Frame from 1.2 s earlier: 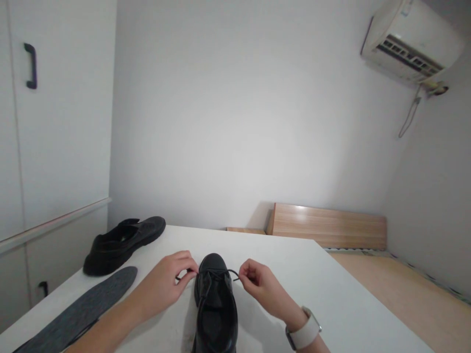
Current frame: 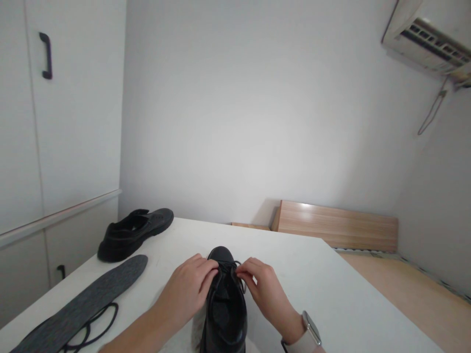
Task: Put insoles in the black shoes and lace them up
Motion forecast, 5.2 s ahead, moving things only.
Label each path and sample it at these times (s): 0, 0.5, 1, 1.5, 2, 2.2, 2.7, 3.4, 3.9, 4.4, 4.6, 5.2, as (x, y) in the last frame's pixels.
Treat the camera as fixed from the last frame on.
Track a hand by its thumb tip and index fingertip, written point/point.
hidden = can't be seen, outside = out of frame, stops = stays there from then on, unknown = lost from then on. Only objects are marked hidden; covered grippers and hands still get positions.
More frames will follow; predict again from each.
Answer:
black shoelace: (227, 268) (224, 267) (226, 260) (233, 253) (231, 253) (227, 262) (224, 268) (224, 268) (223, 269) (233, 269) (232, 270) (228, 268)
left hand: (215, 271)/(220, 271) (208, 280)/(220, 279) (226, 234)/(229, 238) (239, 229)/(241, 232) (230, 226)/(231, 219) (206, 227)/(208, 229) (207, 268)/(209, 275) (212, 272)/(218, 274) (208, 278)/(217, 285) (222, 248)/(221, 256) (235, 269)/(230, 268) (231, 264)/(234, 275)
right hand: (240, 273)/(234, 278) (242, 284)/(227, 276) (236, 240)/(234, 242) (238, 227)/(237, 229) (243, 235)/(241, 236) (261, 238)/(254, 242) (242, 274)/(241, 279) (237, 277)/(226, 280) (239, 287)/(227, 288) (251, 256)/(249, 261) (237, 268)/(235, 273) (239, 266)/(235, 273)

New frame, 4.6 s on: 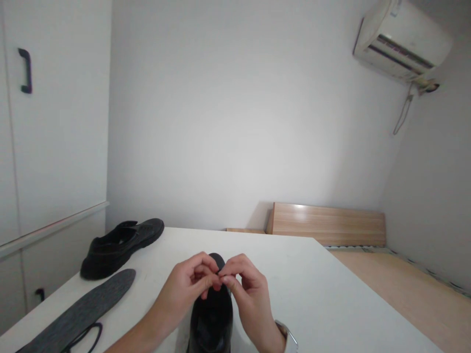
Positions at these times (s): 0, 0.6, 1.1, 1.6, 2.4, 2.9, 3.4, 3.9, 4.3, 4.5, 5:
left hand: (222, 273)/(218, 273) (217, 269)/(222, 280) (207, 280)/(222, 282) (209, 270)/(207, 273) (211, 270)/(209, 275) (215, 281)/(203, 288) (210, 293)/(213, 292) (214, 294)/(218, 292) (212, 276)/(217, 281) (212, 274)/(218, 278) (223, 288)/(224, 294)
right hand: (223, 273)/(221, 278) (226, 271)/(222, 277) (215, 272)/(209, 281) (230, 260)/(230, 267) (216, 273)/(214, 278) (227, 263)/(226, 266) (229, 260)/(227, 265) (230, 258)/(229, 261) (235, 259)/(236, 266) (230, 262)/(230, 269) (223, 274)/(218, 277)

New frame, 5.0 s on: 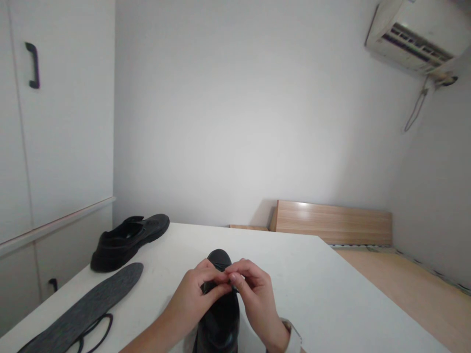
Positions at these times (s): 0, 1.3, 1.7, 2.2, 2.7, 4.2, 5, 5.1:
black shoe: (219, 307) (219, 307) (219, 307) (217, 303) (308, 280) (335, 282) stops
black shoe: (128, 242) (128, 242) (128, 242) (128, 242) (117, 241) (221, 272) (218, 315) (218, 317)
gray insole: (84, 309) (84, 309) (84, 309) (84, 309) (84, 309) (84, 309) (92, 317) (82, 330)
black shoelace: (224, 275) (220, 274) (220, 275) (220, 278) (305, 259) (329, 264) stops
left hand: (230, 285)/(230, 291) (214, 274)/(208, 288) (210, 275)/(206, 287) (132, 246)/(129, 234) (116, 245)/(120, 242) (221, 298)/(230, 299) (126, 285)/(125, 271) (132, 272)/(128, 266)
right hand: (231, 271)/(226, 274) (233, 277)/(227, 278) (233, 273)/(228, 274) outside/(226, 341) (327, 301)/(323, 291) (237, 263)/(232, 249) (235, 269)/(233, 276) (235, 265)/(233, 271)

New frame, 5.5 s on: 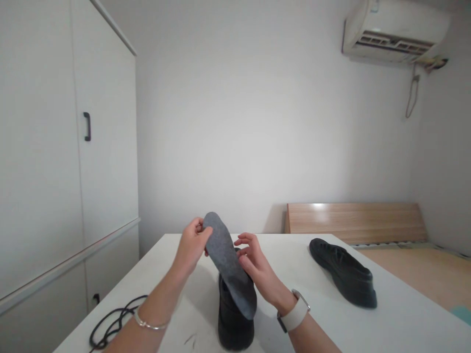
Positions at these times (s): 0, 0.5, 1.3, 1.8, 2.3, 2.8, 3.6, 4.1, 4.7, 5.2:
black shoe: (234, 310) (236, 284) (236, 289) (232, 282) (240, 289) (233, 286) (248, 314) (246, 320) (234, 320) (233, 310)
gray insole: (230, 265) (260, 249) hidden hidden hidden hidden hidden hidden hidden hidden
left hand: (213, 229)/(210, 230) (235, 278)/(240, 260) (236, 257)/(237, 268) (238, 258)/(239, 268) (240, 257)/(242, 267) (241, 257)/(243, 267) (243, 258)/(245, 267) (243, 261)/(249, 264) (235, 255)/(238, 268) (221, 257)/(235, 269)
right hand: (239, 257)/(240, 241) (257, 249)/(258, 255) (247, 284)/(247, 282) (240, 283)/(235, 283) (252, 293)/(241, 286) unknown

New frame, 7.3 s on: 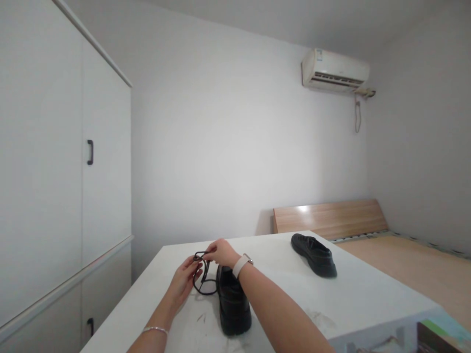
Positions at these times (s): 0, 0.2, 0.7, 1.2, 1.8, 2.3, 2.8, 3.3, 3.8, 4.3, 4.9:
black shoelace: (204, 272) (205, 270) (211, 267) (214, 271) (215, 273) (221, 257) (222, 258) stops
right hand: (204, 243)/(204, 241) (219, 237)/(220, 239) (223, 234)/(224, 239) (210, 249)/(211, 249) (266, 218)/(263, 218) (282, 242)/(281, 240) (280, 241)/(277, 240) (274, 245)/(275, 239) (273, 244)/(269, 242) (270, 246)/(268, 243) (267, 247)/(267, 245)

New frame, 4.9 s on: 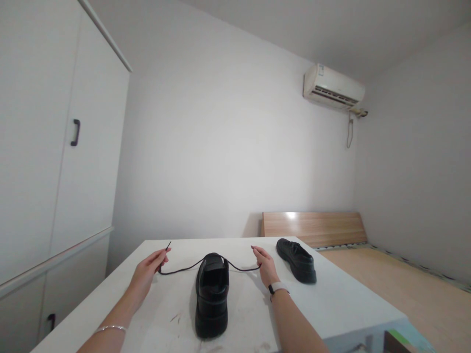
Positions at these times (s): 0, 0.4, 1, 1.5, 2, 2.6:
left hand: (168, 253)/(169, 251) (169, 253)/(170, 252) (170, 255)/(170, 255) (170, 254)/(172, 255) (174, 256)/(174, 255) (197, 256)/(194, 262)
right hand: (253, 250)/(253, 248) (255, 247)/(252, 249) (254, 247)/(251, 250) (251, 250)/(248, 251) (248, 253)/(246, 252) (230, 252)/(230, 254)

